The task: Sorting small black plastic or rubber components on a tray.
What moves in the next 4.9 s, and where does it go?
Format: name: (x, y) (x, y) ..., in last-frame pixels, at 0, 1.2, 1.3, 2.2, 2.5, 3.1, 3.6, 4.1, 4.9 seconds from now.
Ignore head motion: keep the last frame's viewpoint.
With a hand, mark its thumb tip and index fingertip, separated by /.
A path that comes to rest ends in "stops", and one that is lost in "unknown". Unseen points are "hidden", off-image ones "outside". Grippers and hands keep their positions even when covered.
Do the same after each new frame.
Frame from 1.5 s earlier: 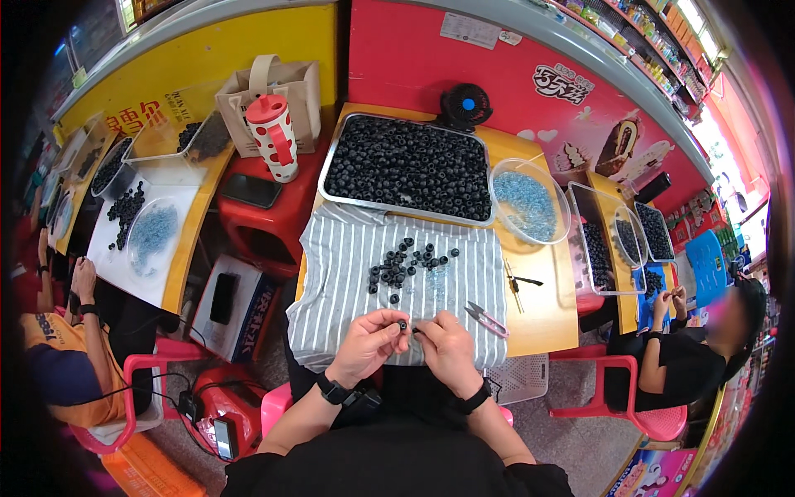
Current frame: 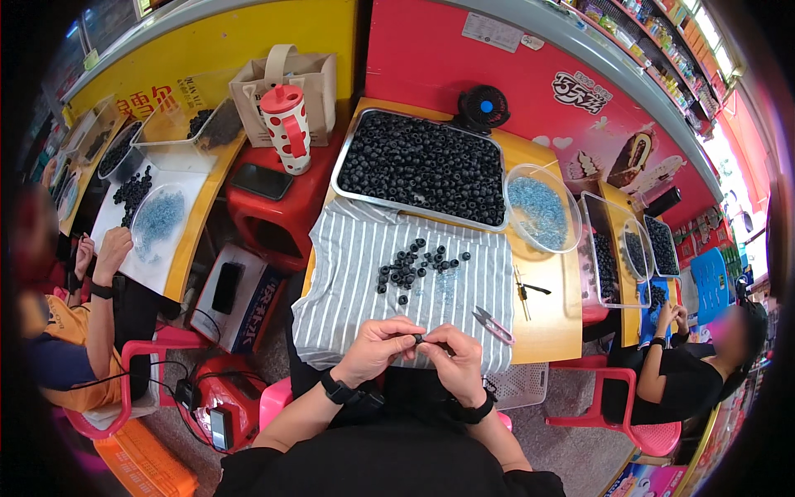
black ring-shaped component: (402, 299) (402, 299) (402, 299) (402, 299) (406, 313) (415, 341) (413, 333) (415, 334) (415, 341)
left hand: (410, 340)/(421, 331) (410, 344)/(423, 316) (410, 344)/(423, 317) (407, 339)/(413, 345) (397, 332)/(396, 338) (409, 344)/(418, 338) (406, 335)/(416, 326) (407, 336)/(416, 327) (407, 343)/(417, 335)
right hand: (424, 346)/(427, 342) (414, 353)/(413, 341) (412, 353)/(412, 342) (479, 316)/(481, 301) (404, 304)/(409, 299) (446, 339)/(444, 329) (446, 327)/(454, 325) (421, 339)/(420, 333) (425, 332)/(433, 328)

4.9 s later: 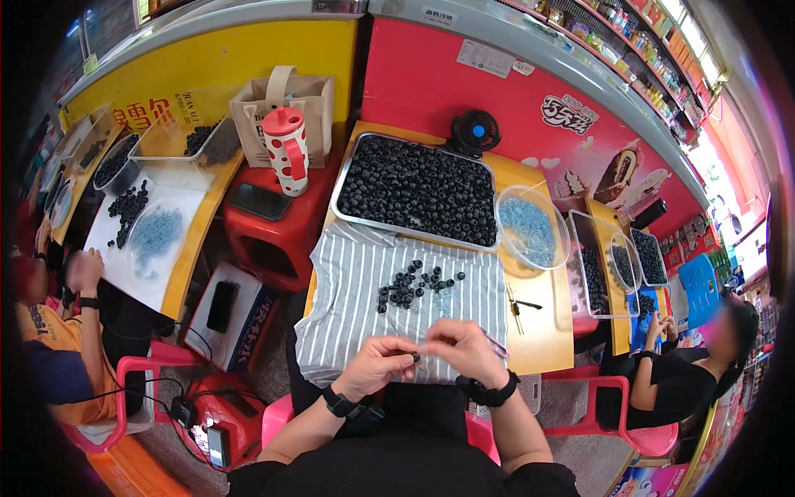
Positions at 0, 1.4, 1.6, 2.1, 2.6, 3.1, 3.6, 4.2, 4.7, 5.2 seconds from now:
black ring-shaped component: (415, 357) (424, 342) (423, 344) (428, 346) (431, 348) (429, 348) (428, 351) (425, 348) (426, 349) (425, 364)
left hand: (407, 359)/(417, 351) (416, 345)/(426, 337) (416, 345)/(425, 337) (420, 348)/(429, 340) (422, 350)/(431, 342) (423, 351)/(432, 342) (422, 354)/(430, 345) (422, 353)/(429, 344) (423, 354)/(432, 345) (420, 365)/(431, 344)
right hand: (425, 348)/(432, 344) (456, 352)/(460, 349) (452, 356)/(455, 352) (437, 352)/(435, 345) (441, 350)/(439, 347) (441, 348)/(438, 347) (437, 352)/(436, 351) (435, 352)/(433, 349) (433, 356)/(432, 346) (429, 369)/(417, 358)

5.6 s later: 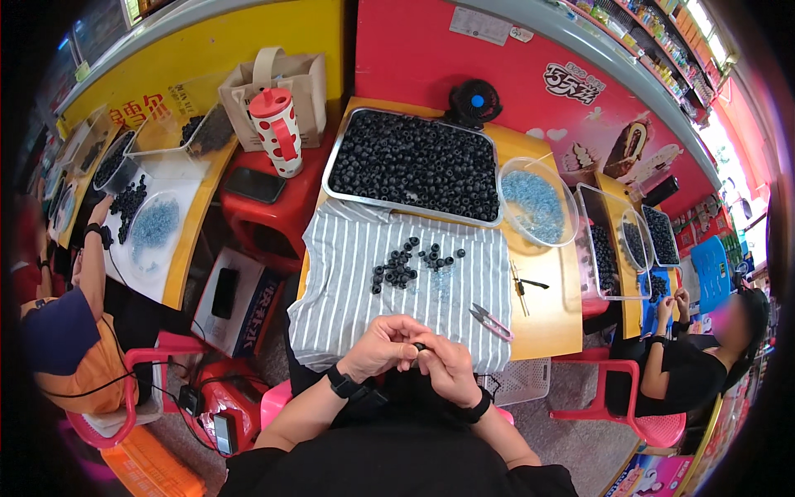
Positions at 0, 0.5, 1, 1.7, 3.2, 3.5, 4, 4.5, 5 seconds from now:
black ring-shaped component: hidden hidden hidden (420, 346) hidden (422, 328) stops
left hand: (414, 350)/(426, 332) (416, 334)/(430, 322) (415, 333)/(430, 325) (415, 341)/(430, 327) (411, 330)/(417, 322) (415, 332)/(422, 319) stops
right hand: (422, 351)/(411, 340) (611, 256)/(611, 248) (425, 286)/(420, 273) (421, 354)/(423, 341) (420, 342)/(419, 334) (443, 266)/(443, 256) (425, 273)/(427, 267) (454, 341)/(457, 332) (449, 338)/(447, 334)

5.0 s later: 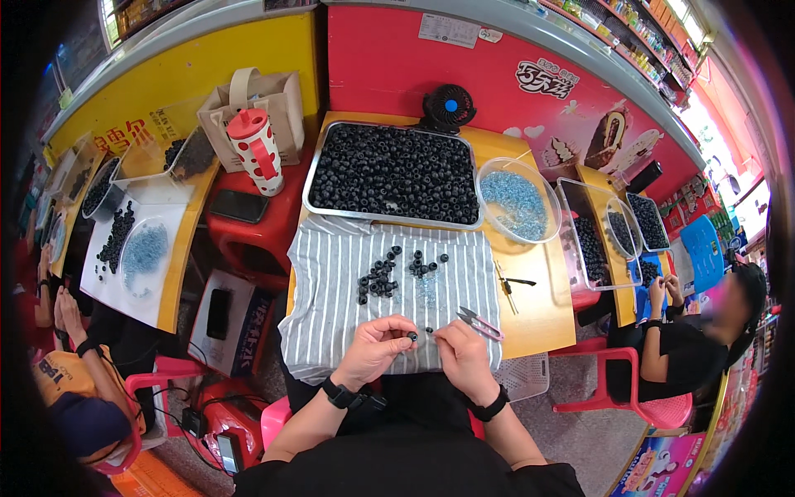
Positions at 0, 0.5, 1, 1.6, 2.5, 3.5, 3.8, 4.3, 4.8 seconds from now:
left hand: (407, 342)/(412, 328) (405, 339)/(412, 326) (405, 339)/(413, 328) (407, 338)/(414, 328) (405, 339)/(412, 329) (404, 339)/(416, 313) (407, 338)/(418, 312) (406, 336)/(420, 321) (411, 339)/(425, 331)
right hand: (440, 342)/(438, 339) (430, 337)/(434, 334) (429, 345)/(424, 338) (421, 346)/(421, 340) (416, 347)/(419, 344) (410, 350)/(406, 336) (428, 352)/(427, 338) (553, 270)/(557, 263) (425, 280)/(410, 267)

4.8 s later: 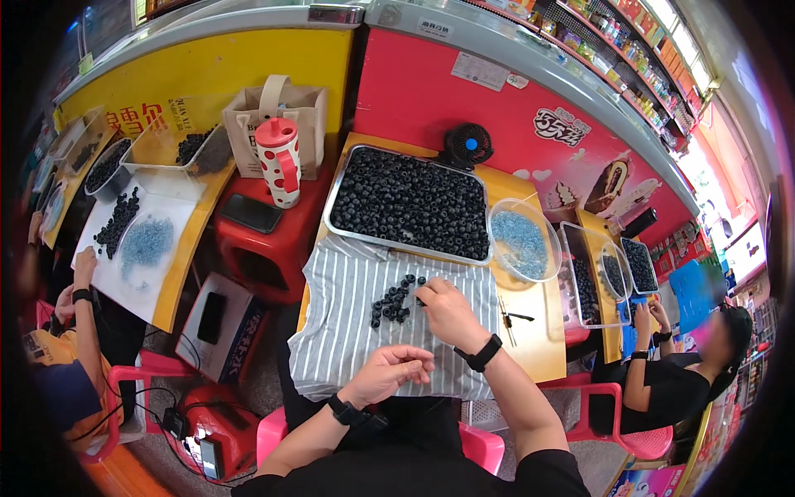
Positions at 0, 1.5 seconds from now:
left hand: (416, 363)/(429, 356) (425, 349)/(434, 352)

